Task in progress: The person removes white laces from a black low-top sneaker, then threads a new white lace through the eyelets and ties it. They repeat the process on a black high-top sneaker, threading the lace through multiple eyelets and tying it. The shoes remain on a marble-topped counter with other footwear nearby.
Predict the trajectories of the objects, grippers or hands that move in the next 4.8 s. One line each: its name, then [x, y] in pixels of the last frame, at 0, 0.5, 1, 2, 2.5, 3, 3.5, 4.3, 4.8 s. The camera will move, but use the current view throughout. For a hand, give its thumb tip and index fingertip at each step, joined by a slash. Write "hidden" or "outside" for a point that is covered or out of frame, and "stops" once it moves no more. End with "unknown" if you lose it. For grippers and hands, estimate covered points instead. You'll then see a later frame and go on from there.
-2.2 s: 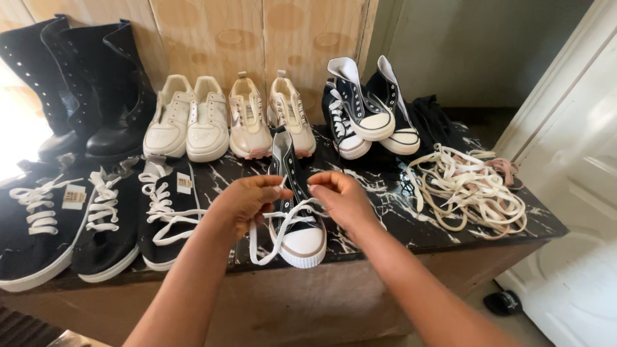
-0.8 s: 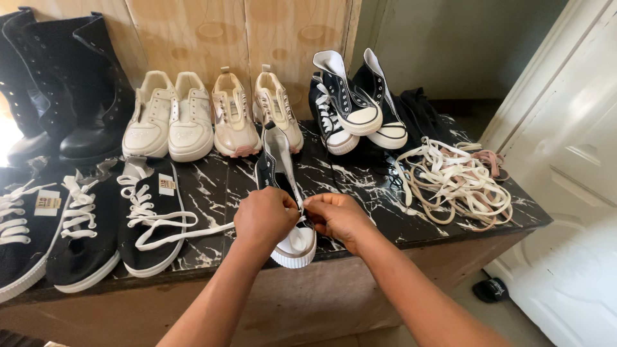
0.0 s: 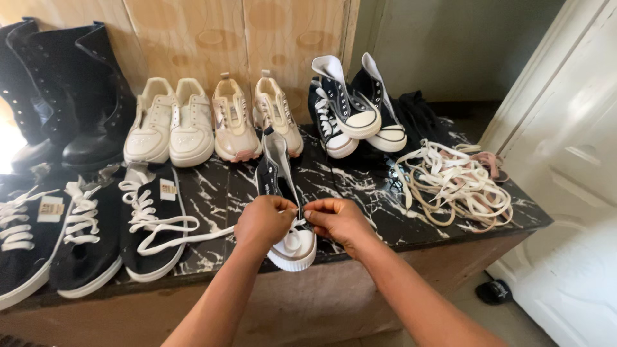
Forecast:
black high-top sneaker: [285, 202] [286, 201] [268, 211] [268, 211] [268, 211] [268, 211] [268, 211] [266, 210] [262, 211]
white shoelace: [297, 224] [297, 224] [292, 212] [277, 219] [270, 223] [275, 225] [267, 228] [269, 222] [264, 236]
left hand: [293, 212]/[290, 212] [296, 214]/[292, 210] [255, 225]/[247, 221] [230, 217]/[228, 213] [247, 225]/[241, 224] [251, 226]/[245, 216] [255, 201]/[261, 196] [262, 206]/[256, 190] [258, 227]/[256, 217]
right hand: [308, 216]/[305, 212] [304, 213]/[301, 210] [419, 163]/[415, 158] [385, 180]/[382, 174] [298, 211]/[299, 207] [304, 202]/[306, 200] [276, 189]/[277, 180] [267, 231]/[280, 225] [267, 231]/[273, 219]

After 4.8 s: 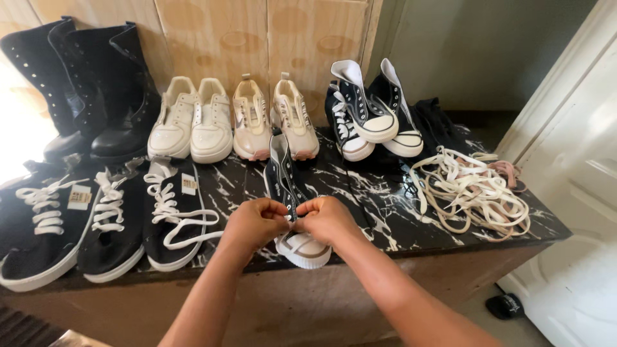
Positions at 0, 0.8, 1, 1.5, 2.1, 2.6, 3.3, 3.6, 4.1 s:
white shoelace: [292, 231] [297, 220] [296, 219] [297, 220] [302, 218] [298, 203] [300, 196] [291, 192] [290, 204]
left hand: [287, 222]/[285, 213] [283, 212]/[281, 200] [281, 203]/[274, 194] [291, 207]/[277, 204] [289, 204]/[277, 177] [294, 152]/[290, 153] [296, 187]/[293, 186] [261, 137]/[260, 138] [279, 204]/[270, 209]
right hand: [295, 227]/[301, 216] [300, 214]/[302, 203] [300, 213]/[302, 203] [302, 209]/[297, 199] [302, 182]/[307, 186] [302, 181]/[298, 170] [322, 129]/[309, 132] [293, 242]/[314, 217] [304, 216]/[313, 200]

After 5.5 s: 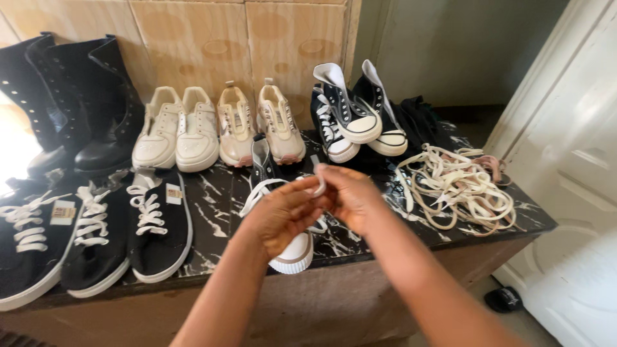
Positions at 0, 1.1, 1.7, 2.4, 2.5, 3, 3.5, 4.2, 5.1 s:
white shoelace: [284, 187] [281, 213] [291, 215] [287, 206] [285, 203] [282, 213] stops
left hand: [314, 193]/[320, 180] [267, 207]/[268, 202] [285, 212]/[284, 207] [276, 187]/[265, 179] [267, 200]/[259, 201] [169, 191]/[153, 191] [265, 210]/[272, 197] [260, 209]/[265, 203] [246, 212]/[256, 207]
right hand: [321, 168]/[318, 175] [289, 210]/[291, 205] [297, 206]/[295, 187] [302, 144]/[291, 144] [339, 116]/[323, 117] [355, 172]/[356, 172] [279, 195]/[285, 197] [300, 192]/[307, 188] [301, 191]/[297, 203]

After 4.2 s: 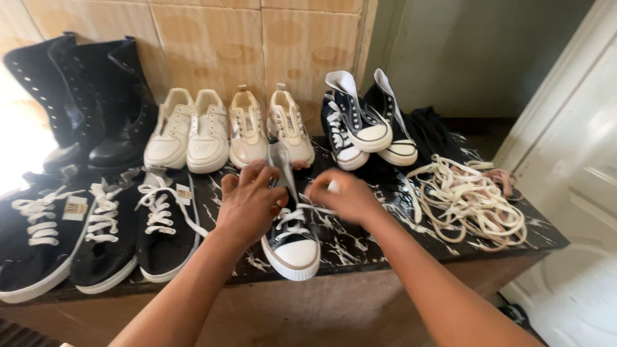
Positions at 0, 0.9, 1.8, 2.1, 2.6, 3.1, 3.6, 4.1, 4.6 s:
left hand: [277, 210]/[282, 205] [263, 213]/[273, 208] [236, 198]/[242, 200] [264, 202]/[269, 208] [307, 257]/[307, 256] [293, 189]/[301, 187] [295, 157]/[295, 163] [280, 199]/[256, 187] [270, 198]/[272, 197]
right hand: [316, 195]/[323, 191] [318, 194]/[313, 205] [323, 199]/[320, 208] [310, 198]/[307, 205] [325, 164]/[322, 162] [316, 152]/[311, 134] [310, 165]/[307, 156] [289, 180]/[289, 182] [284, 201]/[286, 198]

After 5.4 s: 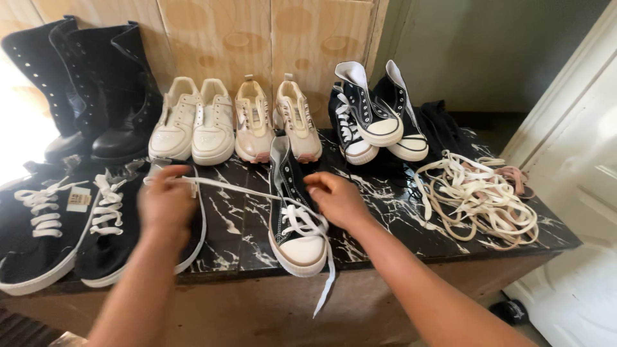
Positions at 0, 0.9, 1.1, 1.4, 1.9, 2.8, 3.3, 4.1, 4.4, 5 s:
black high-top sneaker: [293, 212] [307, 212] [307, 212] [307, 212] [307, 212] [298, 214] [311, 209] [303, 213] [300, 212] [301, 206]
white shoelace: [293, 210] [312, 209] [306, 207] [306, 204] [302, 192] [291, 211] [316, 206] [305, 205] [308, 200] [309, 199]
left hand: [189, 184]/[186, 168] [184, 191]/[182, 192] [180, 207]/[173, 197] [302, 157]/[305, 142] [266, 178]/[257, 159] [290, 173]/[291, 159] [308, 196]/[307, 196] [300, 186]/[291, 192] [289, 184]/[286, 189] [281, 194]/[282, 192]
right hand: [312, 192]/[309, 182] [335, 223]/[340, 222] [351, 192]/[349, 192] [347, 158]/[338, 150] [391, 132]/[380, 130] [301, 212]/[311, 202] [324, 197]/[320, 201] [352, 185]/[349, 183] [457, 167]/[456, 166] [365, 184]/[363, 184]

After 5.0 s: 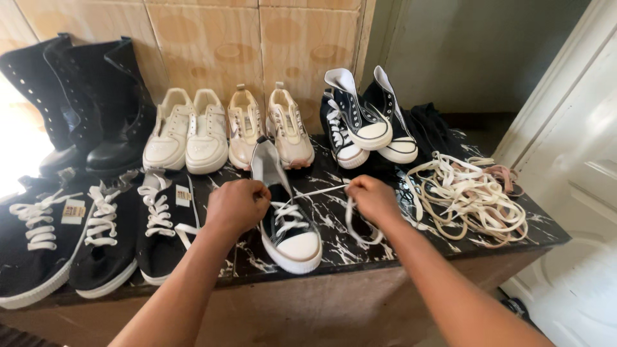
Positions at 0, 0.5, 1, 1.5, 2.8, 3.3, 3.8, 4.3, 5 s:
white shoelace: [293, 204] [290, 208] [276, 218] [268, 216] [281, 208] [278, 199] [287, 197] [269, 211] [284, 199]
left hand: [265, 201]/[266, 198] [264, 202]/[269, 197] [266, 182]/[271, 188] [258, 203]/[255, 187] [271, 188]/[267, 181] [254, 123]/[258, 112] [261, 166]/[259, 157] [259, 224]/[253, 222] [175, 192]/[196, 210]
right hand: [347, 188]/[346, 188] [336, 180]/[340, 185] [268, 193]/[266, 179] [274, 202]/[277, 189] [276, 150]/[272, 160] [269, 163]/[264, 169] [295, 148]/[287, 143] [287, 197]/[285, 186] [351, 150]/[354, 157]

